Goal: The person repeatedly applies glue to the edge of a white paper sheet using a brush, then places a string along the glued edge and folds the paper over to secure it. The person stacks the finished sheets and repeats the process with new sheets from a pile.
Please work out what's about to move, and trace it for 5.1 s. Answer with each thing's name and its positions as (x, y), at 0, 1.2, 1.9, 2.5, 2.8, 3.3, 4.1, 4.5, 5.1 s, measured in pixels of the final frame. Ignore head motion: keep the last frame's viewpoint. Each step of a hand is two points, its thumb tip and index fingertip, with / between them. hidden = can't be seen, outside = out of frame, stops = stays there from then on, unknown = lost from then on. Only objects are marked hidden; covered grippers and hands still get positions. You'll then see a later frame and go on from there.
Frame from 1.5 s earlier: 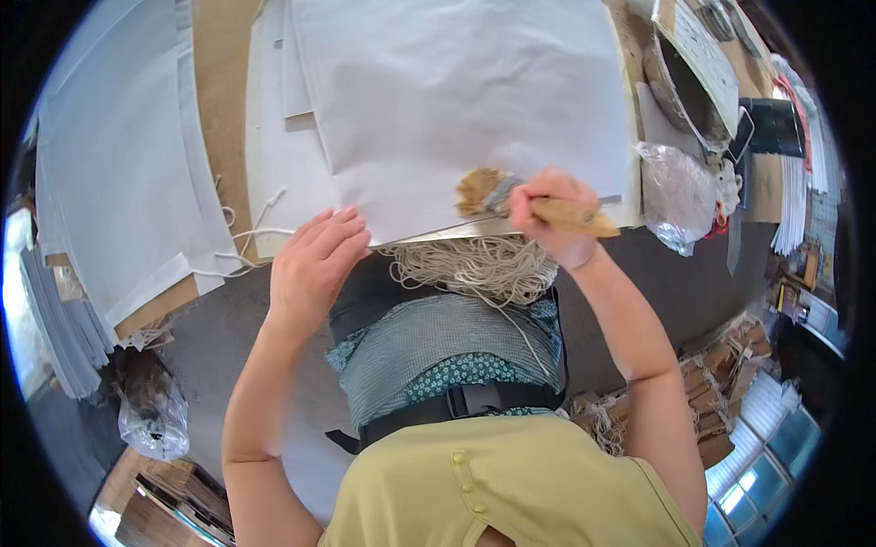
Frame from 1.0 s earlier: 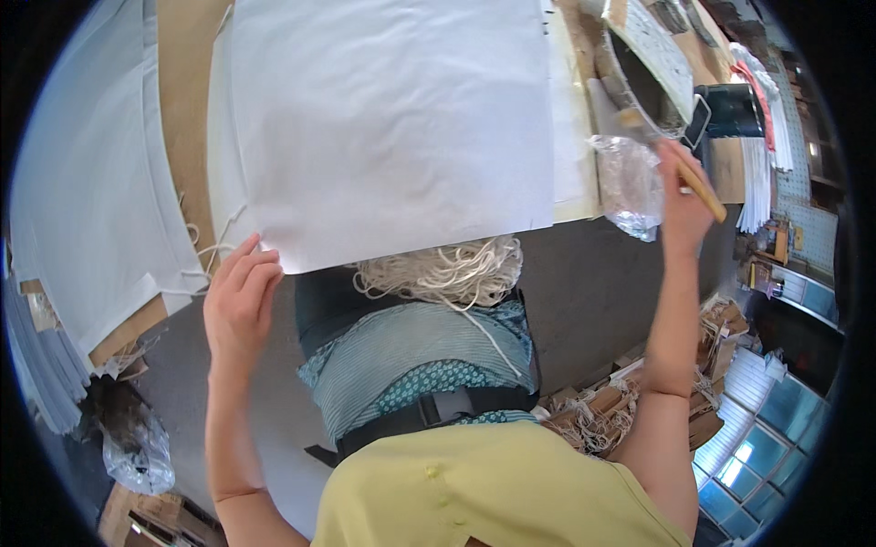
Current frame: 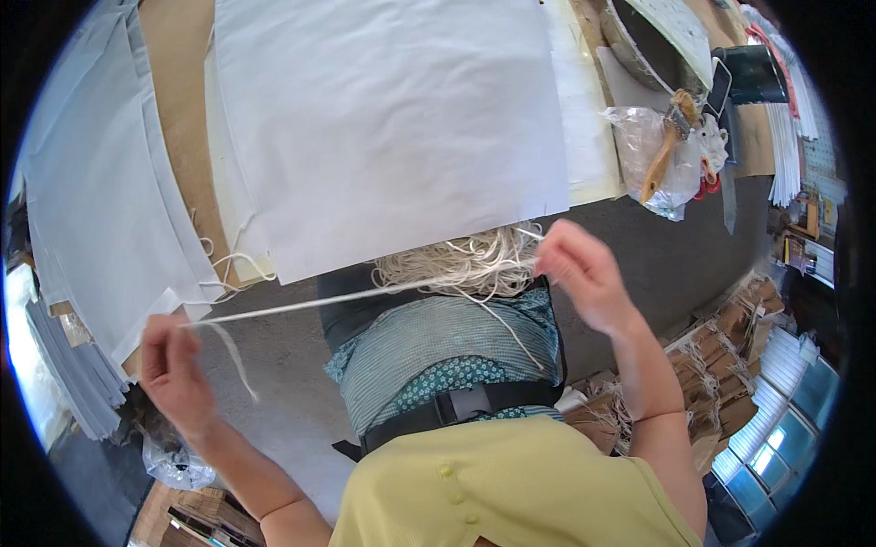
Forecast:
wooden-handled glue brush: (667, 145) (667, 145) (667, 145) (667, 145) (667, 145) (667, 145) (704, 88) (718, 101) (591, 174)
white paper sheet: (390, 116) (377, 106) (377, 99) (306, 76) (115, 205) (100, 202) stops
white paper sheet: hidden hidden hidden hidden outside outside (433, 9) (399, 61) (404, 93)
white string: (363, 294) (407, 231) (410, 224) hidden hidden hidden hidden hidden hidden
left hand: (182, 328)/(187, 325) (309, 246)/(304, 247) (377, 275)/(381, 223) (206, 301)/(209, 296) (140, 400)/(138, 393) (255, 174)/(249, 138) (372, 270)/(378, 250) (338, 273)/(337, 260) (333, 269)/(336, 260)
right hand: (542, 259)/(538, 269) (530, 173)/(539, 168) (456, 247)/(439, 205) (495, 235)/(502, 234) (306, 260)/(312, 252) (558, 133)/(548, 119) (688, 77)/(688, 87) (710, 89)/(698, 96) (577, 166)/(581, 170)

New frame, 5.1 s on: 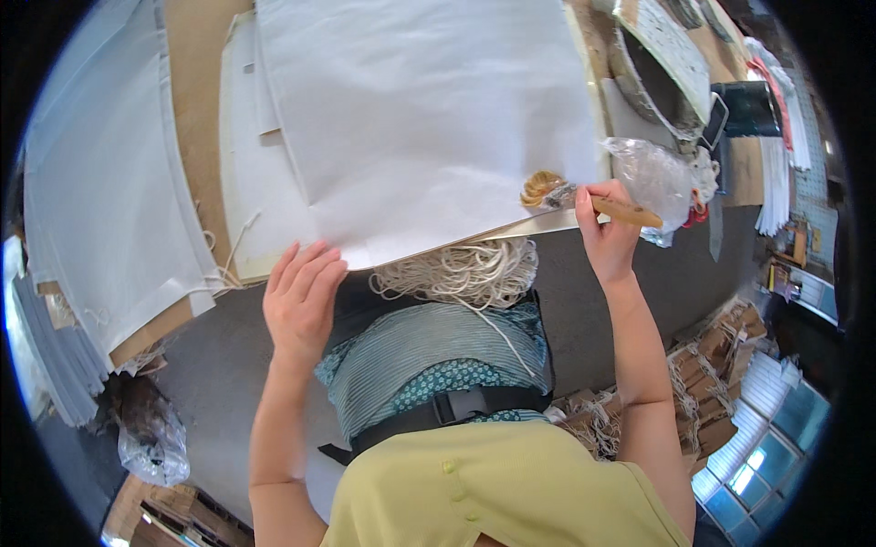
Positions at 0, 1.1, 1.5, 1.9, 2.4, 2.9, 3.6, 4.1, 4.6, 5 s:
wooden-handled glue brush: (589, 201) (673, 181) stops
white paper sheet: (424, 109) (403, 126) (403, 126) (403, 126) (397, 107) (398, 110) (400, 104) (365, 64) (93, 191) (95, 185)
white string: hidden (406, 344) (408, 275) (422, 232) (422, 231) (424, 229) (413, 230) hidden hidden hidden
left hand: (337, 272)/(340, 264) (375, 356)/(389, 352) (138, 298)/(154, 312) (247, 255)/(224, 230) (321, 250)/(312, 245) (325, 239)/(317, 244) (371, 282)/(378, 229) (268, 262)/(271, 262) (127, 380)/(117, 380) (299, 155)/(311, 118)
right hand: (576, 192)/(580, 196) (445, 360)/(421, 331) (597, 231)/(597, 244) (546, 229)/(553, 215) (536, 190)/(541, 188) (529, 192)/(538, 187) (454, 258)/(449, 212) (536, 212)/(537, 218) (278, 289)/(276, 288) (546, 177)/(541, 166)

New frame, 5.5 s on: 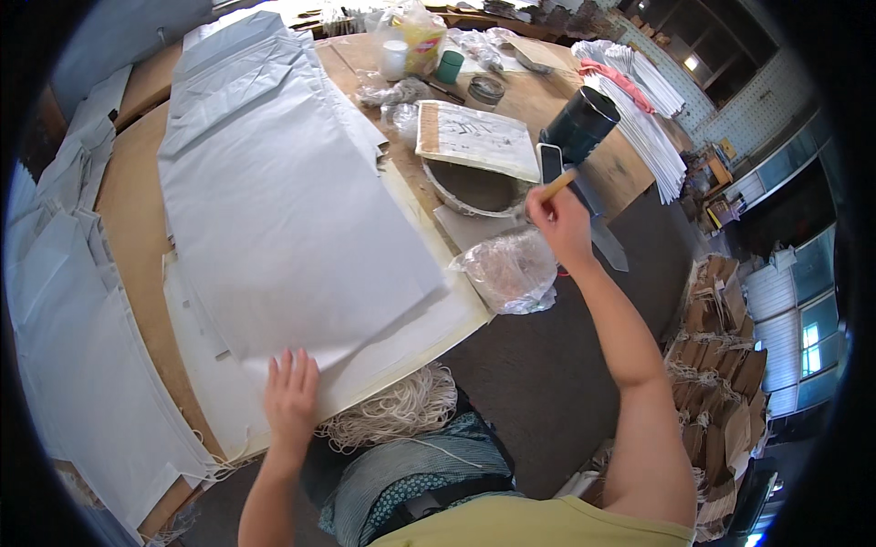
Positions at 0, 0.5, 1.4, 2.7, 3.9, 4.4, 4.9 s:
wooden-handled glue brush: (547, 193) (537, 187) (486, 273) (503, 264) stops
white paper sheet: (294, 219) (306, 270) (304, 315) (305, 324) (297, 318) (296, 310) (298, 305)
white string: hidden hidden hidden (335, 419) (345, 396) (355, 389) (344, 397)
left hand: (308, 379)/(308, 361) (305, 439)/(301, 426) (284, 440)/(282, 435) (214, 464)/(210, 459) (305, 437)/(279, 427) (339, 416)/(341, 384) (319, 449)/(304, 410)
right hand: (528, 205)/(529, 192) (530, 180)/(530, 191) (482, 271)/(482, 265) (500, 327)/(503, 351) (425, 344)/(429, 339) (415, 337)/(420, 330) (409, 390)/(390, 362)

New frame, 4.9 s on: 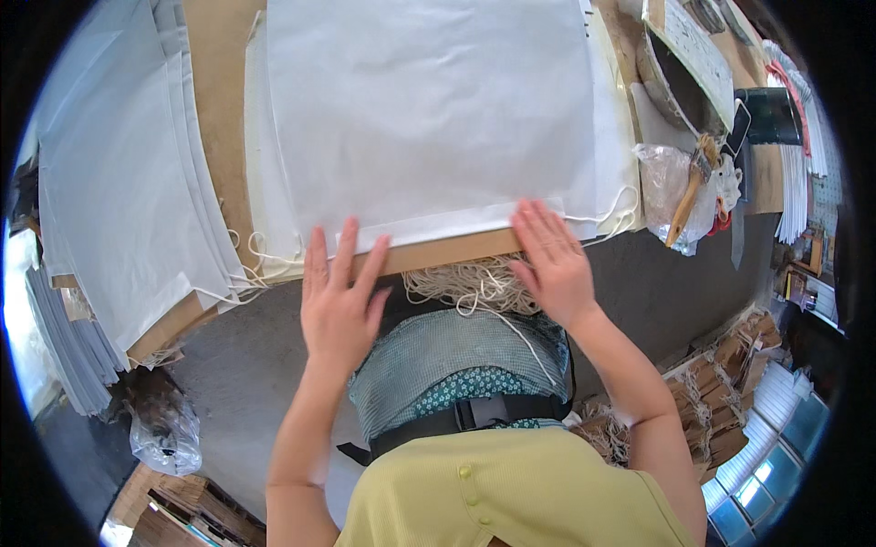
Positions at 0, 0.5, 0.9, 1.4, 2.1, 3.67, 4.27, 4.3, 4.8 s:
wooden-handled glue brush: (693, 187) (693, 187) (693, 187) (693, 187) (475, 236) (699, 196) stops
white paper sheet: (431, 103) (364, 62) (112, 189) stops
white paper sheet: hidden hidden outside outside (439, 97) (432, 119) (432, 119) (432, 119) (422, 102)
white string: hidden hidden hidden hidden hidden (403, 366) (452, 229) (450, 229) (458, 227)
left hand: (380, 290)/(385, 238) (247, 277)/(250, 272) (131, 379)/(126, 374) (337, 127)/(344, 104) (364, 275)/(366, 262) (228, 413)/(228, 398) (303, 271)/(294, 255) (310, 273)/(297, 254) (358, 251)/(351, 249)
right hand: (516, 259)/(514, 217) (532, 254)/(534, 253) (309, 278)/(300, 274) (666, 189)/(662, 167) (446, 235)/(463, 232) (532, 315)/(519, 323) (592, 210)/(599, 202) (587, 219)/(593, 210) (566, 182)/(576, 180)

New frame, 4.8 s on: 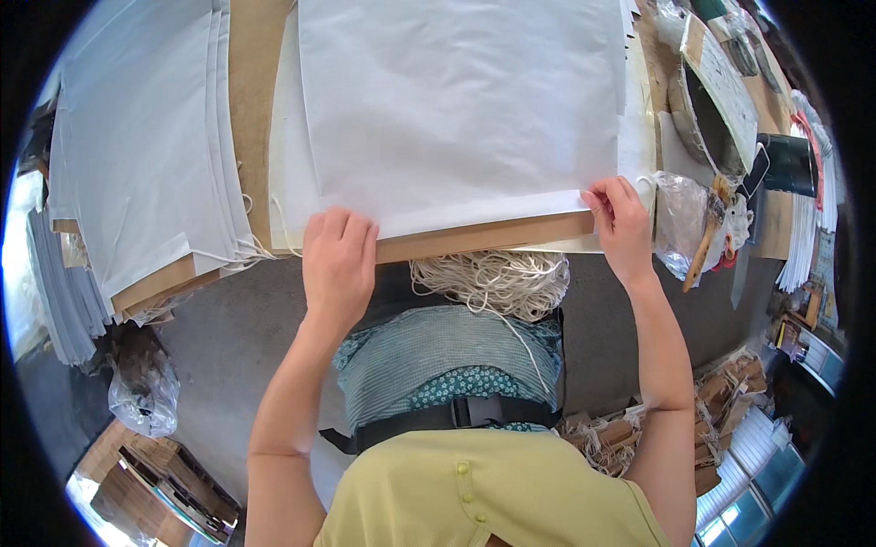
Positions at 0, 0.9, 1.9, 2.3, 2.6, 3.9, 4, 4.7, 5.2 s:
wooden-handled glue brush: (710, 230) (710, 230) (710, 230) (710, 230) (715, 238) (552, 224) (606, 225) (711, 217) (711, 217)
white paper sheet: (463, 96) (465, 85) (125, 132) (131, 123) stops
white paper sheet: hidden hidden outside outside outside (505, 90) (506, 96) (473, 122) (473, 122)
left hand: (373, 232)/(367, 230) (396, 279)/(401, 223) (111, 326)/(101, 320) (365, 111)/(387, 79) (414, 89)/(428, 68) (384, 250)/(398, 234) (387, 245)/(399, 233) (451, 308)/(469, 284) (285, 376)/(287, 365)
right hand: (586, 197)/(595, 196) (552, 241)/(563, 198) (305, 265)/(300, 259) (657, 203)/(655, 183) (706, 243)/(703, 219) (525, 213)/(530, 214) (590, 211)/(593, 214) (692, 226)/(695, 200) (520, 347)/(510, 337)

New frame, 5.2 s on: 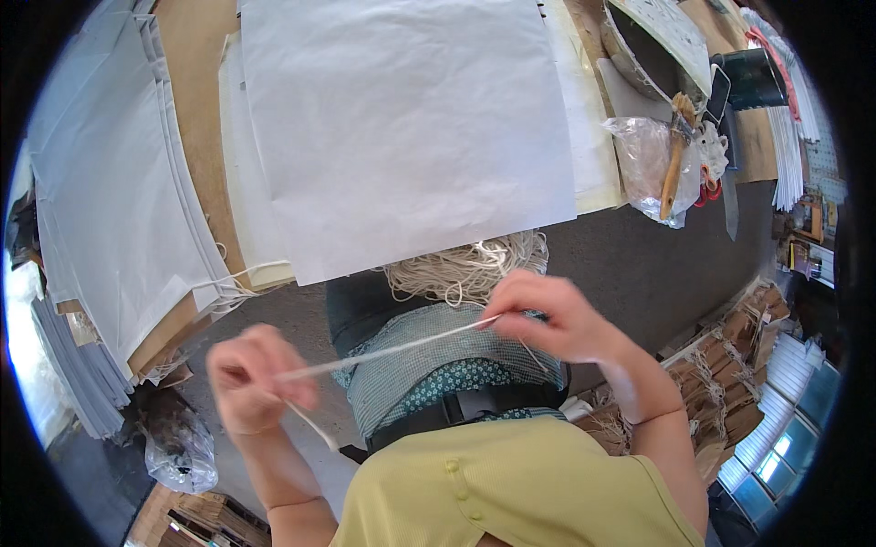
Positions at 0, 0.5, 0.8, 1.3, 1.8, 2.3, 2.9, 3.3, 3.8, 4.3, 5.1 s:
white paper sheet: (404, 123) (404, 123) (404, 123) (396, 109) (394, 106) (399, 95) (201, 155) (83, 216) (84, 202) stops
white string: (390, 351) (425, 237) (424, 228) (432, 230) (439, 225) (430, 227) hidden hidden hidden hidden hidden
left hand: (267, 396)/(269, 386) (182, 298)/(182, 285) (237, 289)/(243, 268) (342, 257)/(328, 253) (425, 259)/(430, 215) (355, 288)/(347, 236) (153, 345)/(150, 334) (124, 369)/(109, 376) (281, 234)/(264, 204) (310, 222)/(301, 195) (316, 203)/(302, 180)
right hand: (496, 330)/(484, 323) (651, 201)/(649, 213) (564, 212)/(571, 201) (547, 188)/(553, 188) (539, 187)/(547, 181) (528, 234)/(530, 190) (429, 275)/(434, 271) (303, 294)/(295, 279) (442, 30)/(428, 11) (443, 38)/(461, 5) (440, 9)/(450, 33)

